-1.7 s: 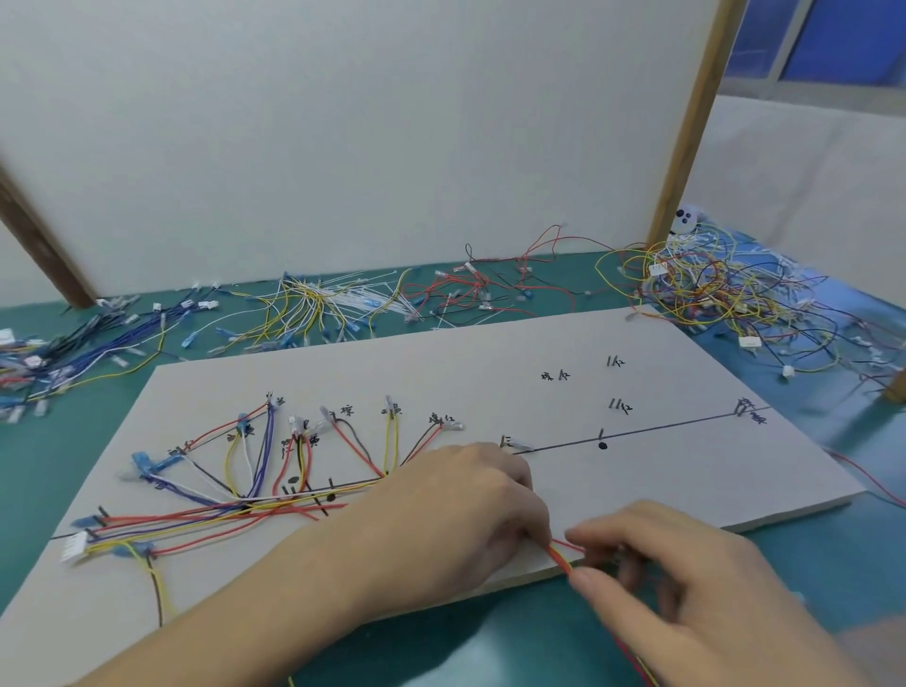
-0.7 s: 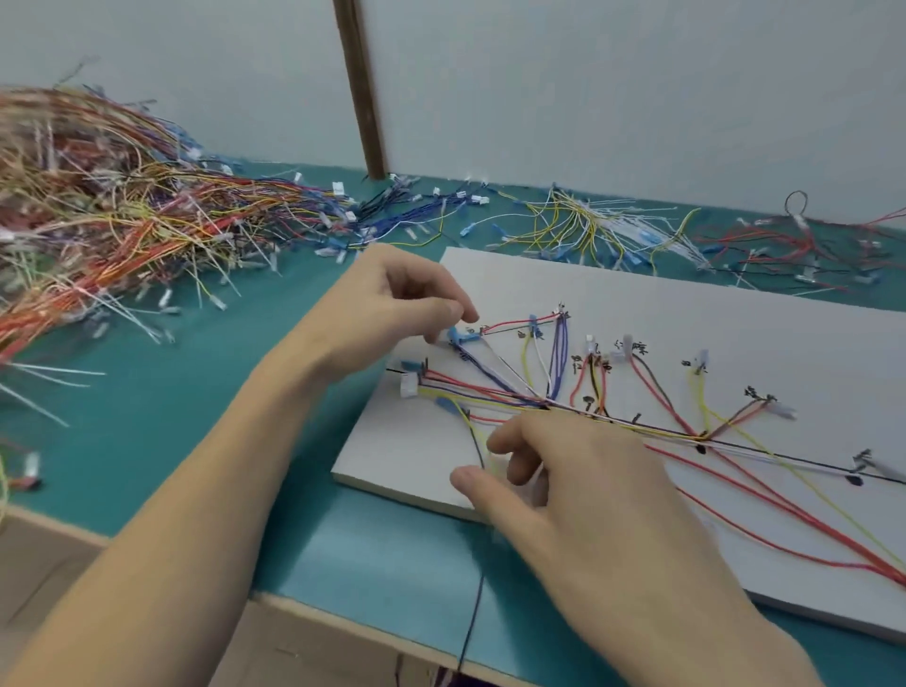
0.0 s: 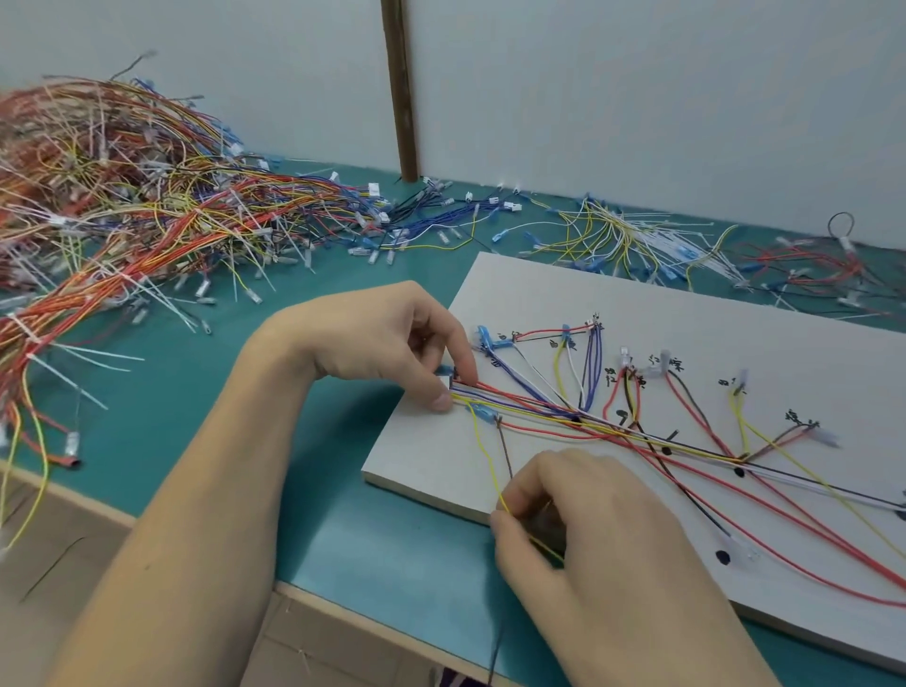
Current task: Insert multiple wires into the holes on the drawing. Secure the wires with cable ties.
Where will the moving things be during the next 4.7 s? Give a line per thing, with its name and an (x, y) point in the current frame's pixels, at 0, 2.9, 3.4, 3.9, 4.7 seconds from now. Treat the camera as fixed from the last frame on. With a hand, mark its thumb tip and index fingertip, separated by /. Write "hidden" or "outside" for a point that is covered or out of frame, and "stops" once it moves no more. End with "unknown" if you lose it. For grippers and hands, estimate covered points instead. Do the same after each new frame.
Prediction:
multicolored wire harness: (651, 446) (666, 432) (662, 424) (665, 430) (652, 438)
long yellow wire: (504, 504) hidden hidden (633, 524) (633, 524)
white cable tie: hidden hidden hidden (729, 169) (632, 316)
left hand: (452, 407)/(470, 382) (587, 430)/(567, 421) (589, 413)/(570, 418) (605, 385)/(581, 409) (603, 353)/(597, 350)
right hand: (481, 499)/(505, 508) (665, 241)/(665, 244) (679, 229)/(673, 233) (732, 152)/(729, 148) (645, 312)/(633, 301)

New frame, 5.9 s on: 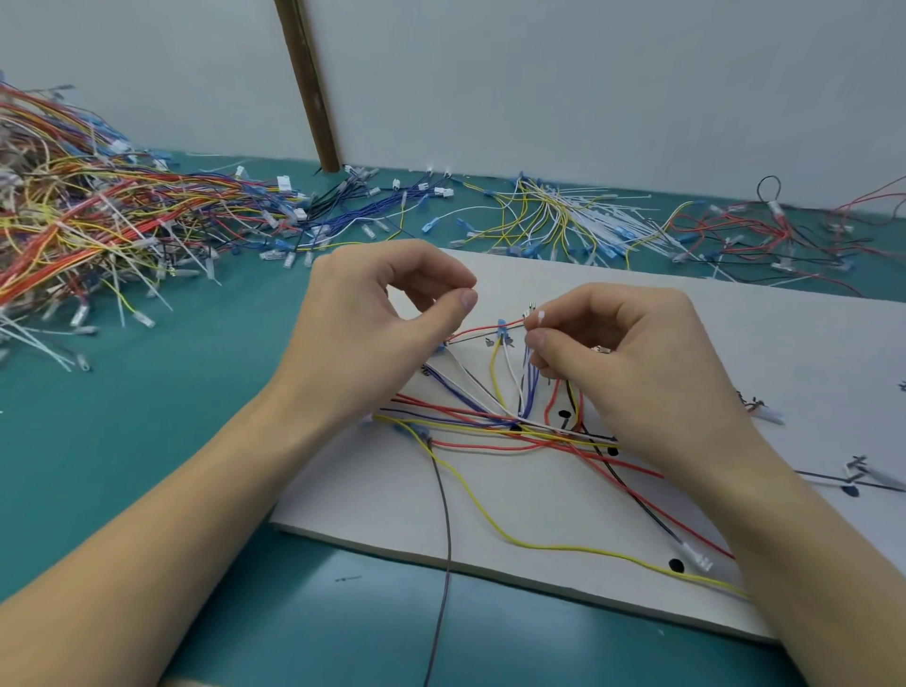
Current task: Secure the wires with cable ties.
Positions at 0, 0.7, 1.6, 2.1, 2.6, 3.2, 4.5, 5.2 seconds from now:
multicolored wire harness: (587, 443) (560, 440) (540, 439) (495, 422) (508, 417) (525, 406) (561, 439) (548, 440)
long yellow wire: (566, 548) (566, 548) (600, 507) (600, 494) (603, 493) (611, 494) (608, 499) (610, 502)
white cable tie: (537, 320) (512, 352) (497, 379) (490, 416) (499, 408) (499, 396) (509, 409) (507, 398)
left hand: (464, 297)/(468, 293) (476, 505)/(485, 476) (480, 440)/(480, 431) (498, 446)/(479, 434) (464, 433)/(461, 437) (493, 410)/(502, 399) (498, 416)/(509, 408) (500, 414)/(518, 395)
right hand: (534, 333)/(528, 327) (515, 360)/(512, 360) (492, 388)/(503, 391) (493, 435)/(490, 394) (489, 430)/(493, 392) (495, 421)/(493, 391) (519, 386)/(513, 364) (514, 391)/(500, 394)

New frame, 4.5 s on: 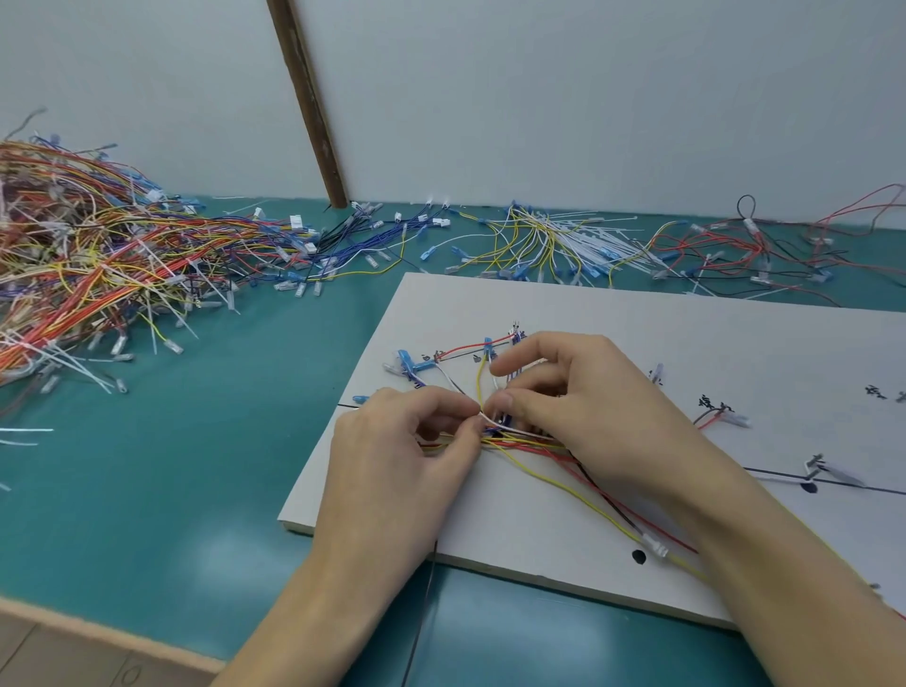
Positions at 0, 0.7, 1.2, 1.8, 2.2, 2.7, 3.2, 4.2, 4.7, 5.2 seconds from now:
multicolored wire harness: (538, 445) (526, 445) (521, 444) (525, 444) (528, 445) (528, 444) (515, 440) (513, 440) (533, 442) (524, 440)
white cable tie: (488, 418) (485, 408) (485, 408) (486, 413) (482, 411) (489, 413) (507, 418) (499, 411) stops
left hand: (478, 425)/(486, 416) (479, 423)/(492, 405) (475, 424)/(488, 402) (475, 424)/(490, 405) (479, 417)/(482, 410) (501, 422)/(497, 394) (497, 417)/(491, 428) (493, 407)/(491, 420) (492, 412)/(489, 422) (490, 419)/(485, 433)
right hand: (500, 398)/(493, 378) (494, 402)/(480, 405) (491, 403)/(481, 407) (492, 390)/(482, 412) (485, 394)/(485, 410) (491, 395)/(495, 408) (507, 390)/(505, 404) (504, 379)/(499, 388) (495, 374)/(490, 379) (514, 367)/(505, 372)

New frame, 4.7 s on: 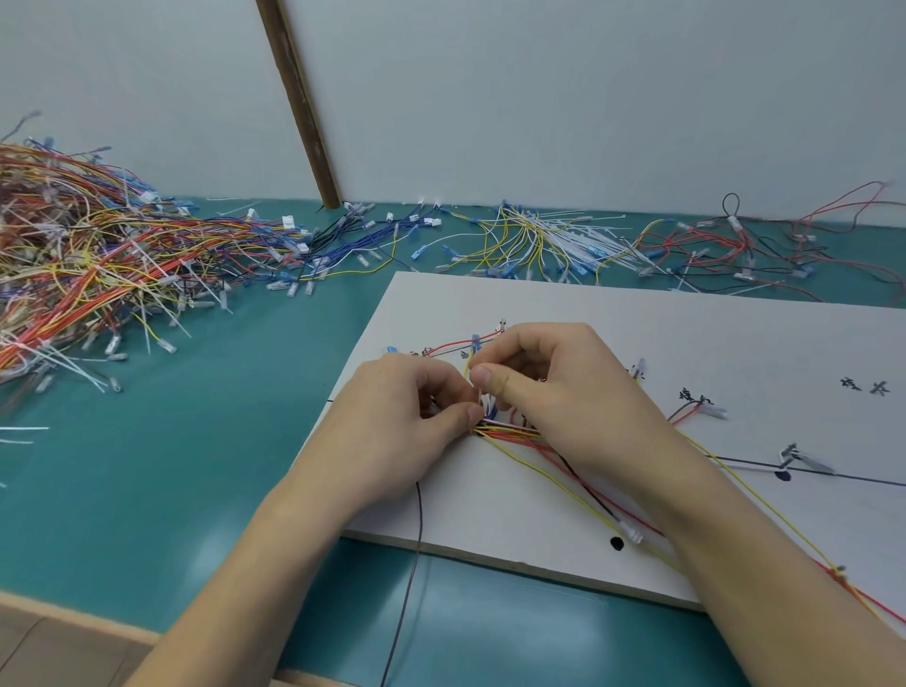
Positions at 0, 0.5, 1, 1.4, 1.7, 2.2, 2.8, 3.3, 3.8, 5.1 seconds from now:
multicolored wire harness: (517, 435) (509, 433) (511, 433) (509, 433) (514, 433) (555, 440) stops
long yellow wire: (563, 489) (565, 486) (553, 467) (549, 463) (525, 449) (603, 505) stops
white cable tie: hidden hidden hidden hidden hidden hidden hidden hidden (621, 237) (566, 406)
left hand: (477, 406)/(473, 416) (474, 413)/(470, 426) (476, 414)/(470, 423) (476, 416)/(470, 424) (476, 412)/(464, 418) (495, 386)/(474, 392) (491, 379)/(476, 390) (482, 376)/(475, 387) (479, 379)/(479, 379) (388, 292)/(397, 291)
right hand: (479, 369)/(474, 374) (497, 362)/(487, 366) (476, 368)/(477, 379) (494, 368)/(488, 375) (481, 371)/(480, 379) (653, 241)/(660, 258) (571, 253)/(580, 259) (592, 242)/(583, 247) (612, 215)/(589, 223) (565, 328)/(535, 346)

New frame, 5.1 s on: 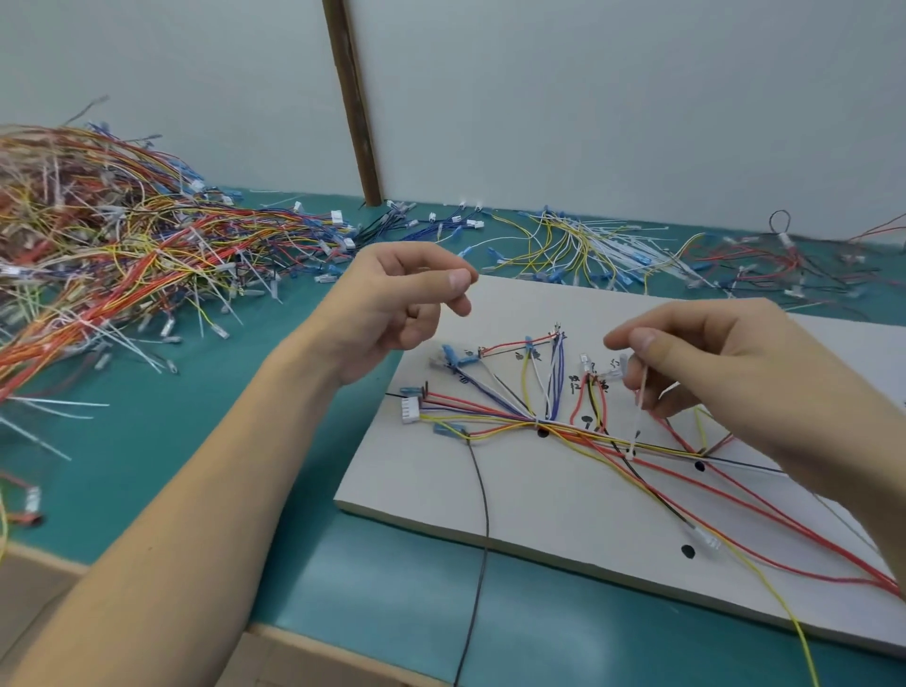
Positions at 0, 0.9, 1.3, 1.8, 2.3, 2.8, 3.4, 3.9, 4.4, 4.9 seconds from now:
multicolored wire harness: (616, 445) (481, 420) (480, 418) (564, 431) (537, 424) (550, 427) (547, 426) (606, 444) (617, 446) (617, 446)
long yellow wire: (679, 521) (478, 436) (479, 418) (567, 441) (521, 425) (555, 432) (638, 493) (671, 519) (676, 531) (569, 611)
white cable tie: (638, 411) (525, 412) (526, 406) (626, 422) hidden hidden (681, 412) (827, 462) (786, 521) (795, 508)
left hand: (466, 288)/(471, 288) (463, 441)/(457, 427) (465, 414)/(459, 412) (479, 425)/(472, 417) (481, 420)/(472, 417) (495, 417)/(482, 407) (492, 419)/(482, 410) (505, 416)/(507, 407) (684, 514)/(678, 504) (584, 573)/(599, 607)
right hand: (639, 333)/(610, 349) (494, 420)/(498, 424) (497, 413)/(498, 421) (587, 438)/(588, 440) (553, 413)/(568, 431) (567, 421)/(582, 439) (601, 442)/(567, 438) (754, 464)/(720, 459) (742, 523)/(736, 526) (745, 513)/(722, 511)

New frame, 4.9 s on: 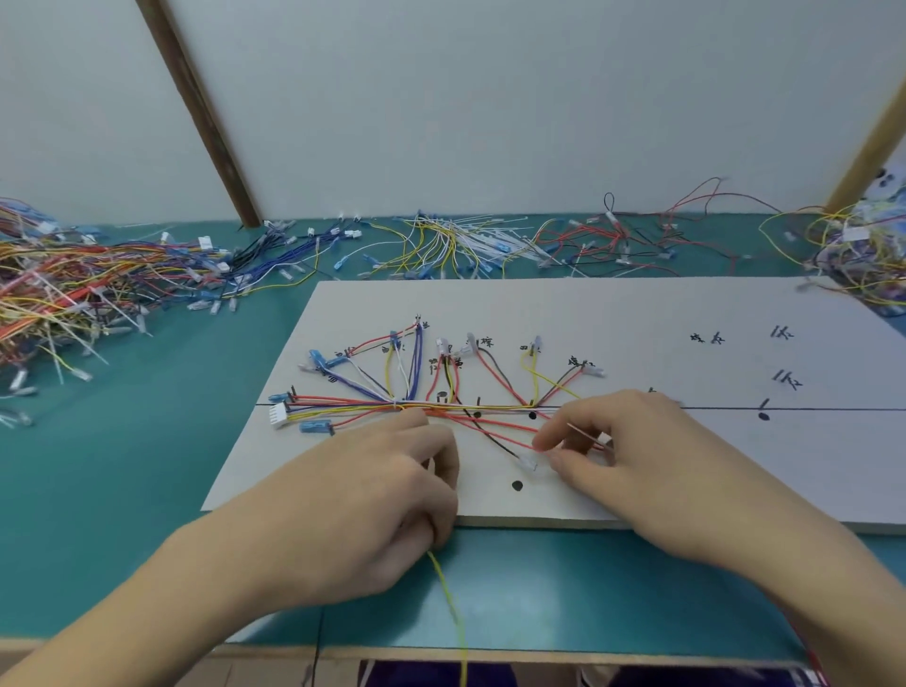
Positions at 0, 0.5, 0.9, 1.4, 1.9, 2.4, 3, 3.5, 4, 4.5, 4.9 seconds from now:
long yellow wire: (436, 564) (425, 503) stops
white cable tie: (585, 433) (560, 374) (447, 320) (476, 286) (471, 268) (471, 322) (486, 367) (466, 386) (449, 386) stops
left hand: (421, 523)/(436, 548) (424, 375)/(454, 382) (443, 322)/(441, 299) (400, 293)/(406, 287) (387, 278)/(397, 282) (422, 303)/(425, 315) (430, 362)/(435, 355) (431, 380)/(433, 376) (433, 384)/(439, 376) (439, 376)/(430, 384) (428, 372)/(421, 380)
right hand: (551, 446)/(537, 448) (525, 309)/(489, 339) (440, 313)/(452, 306) (463, 297)/(460, 276) (468, 270)/(457, 272) (475, 319)/(474, 302) (503, 364)/(499, 374) (485, 379)/(476, 385) (465, 377)/(461, 386) (473, 374)/(464, 387) (458, 376)/(459, 383)

